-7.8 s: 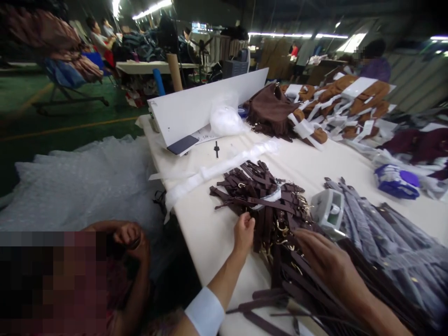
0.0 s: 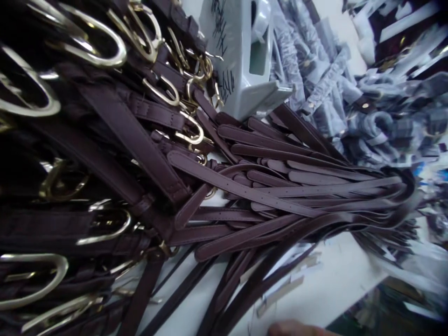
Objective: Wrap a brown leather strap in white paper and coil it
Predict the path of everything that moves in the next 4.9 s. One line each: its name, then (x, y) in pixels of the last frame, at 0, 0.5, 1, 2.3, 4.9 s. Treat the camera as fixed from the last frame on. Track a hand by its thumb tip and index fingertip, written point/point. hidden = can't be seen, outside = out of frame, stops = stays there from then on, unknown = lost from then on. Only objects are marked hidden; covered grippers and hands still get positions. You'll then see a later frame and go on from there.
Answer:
pile of long brown straps: (308, 201) (308, 201) (327, 188) (357, 198) outside

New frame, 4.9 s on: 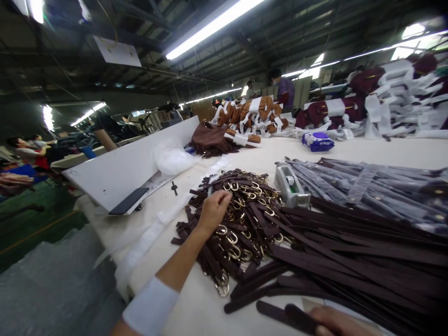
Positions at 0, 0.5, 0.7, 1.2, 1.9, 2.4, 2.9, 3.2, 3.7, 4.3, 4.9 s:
short brown strap with gold buckle: hidden hidden (216, 217) (343, 276) outside hidden hidden hidden hidden hidden outside
left hand: (231, 198)/(232, 201) (223, 231)/(223, 226) (220, 215)/(221, 213) (352, 276)/(356, 252) unknown

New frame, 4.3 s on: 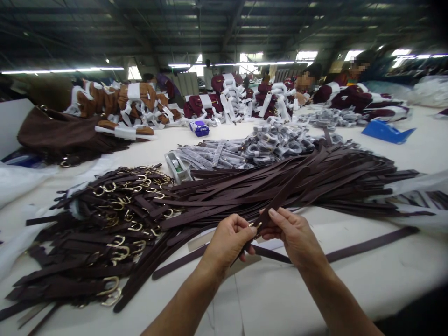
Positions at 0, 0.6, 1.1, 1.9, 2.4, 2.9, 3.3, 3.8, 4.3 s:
long brown leather strap: (280, 258) (277, 256) (274, 258) (273, 259) (265, 264) (276, 277) (284, 289) (287, 293) (282, 300)
short brown strap with gold buckle: (250, 238) (250, 230) (250, 226) (253, 216) (229, 216) (228, 215) (244, 222) (244, 221) (238, 222)
left hand: (258, 228)/(248, 228) (256, 227)/(247, 225) (253, 231)/(248, 227) (254, 225)/(252, 224) (239, 226)/(249, 220) (250, 231)/(251, 220) (265, 237)/(266, 234) (265, 239)/(265, 239) (264, 248)/(266, 243)
right hand: (270, 211)/(262, 213) (271, 214)/(266, 225) (268, 220)/(263, 226) (271, 215)/(272, 229) (252, 237)/(243, 222) (252, 224)/(247, 225) (269, 226)/(267, 226) (274, 250)/(284, 263) (254, 236)/(262, 250)

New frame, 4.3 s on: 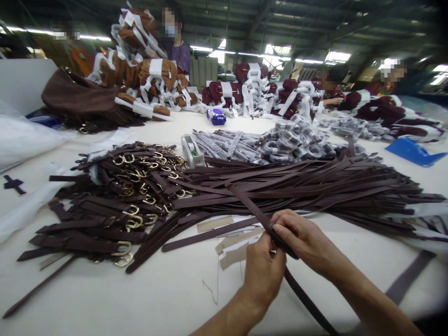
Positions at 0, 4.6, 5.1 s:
white paper sleeve: hidden (146, 216) (133, 235)
left hand: (282, 241)/(283, 237) (58, 244)/(49, 225) unknown

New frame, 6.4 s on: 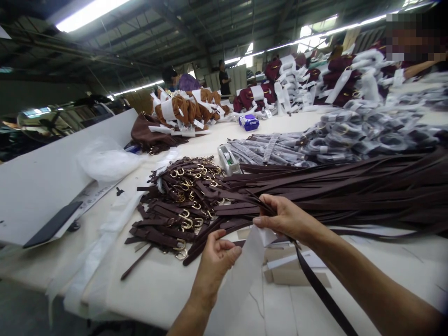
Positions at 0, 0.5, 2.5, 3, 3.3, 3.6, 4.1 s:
long brown leather strap: (318, 289) (314, 299) hidden hidden hidden (425, 333) (416, 335)
short brown strap with gold buckle: (265, 206) (274, 209) hidden hidden hidden (314, 316) (305, 300)
white paper sleeve: (242, 275) (237, 276) (256, 313) (266, 317) (267, 317) (277, 326) (272, 313)
left hand: (243, 246)/(228, 232) (240, 243)/(239, 252) (259, 285)/(265, 303) (263, 291)/(268, 313) (266, 295)/(276, 302) outside/(290, 311) (277, 296)/(278, 302)
right hand: (253, 224)/(262, 217) (265, 210)/(268, 226) unknown

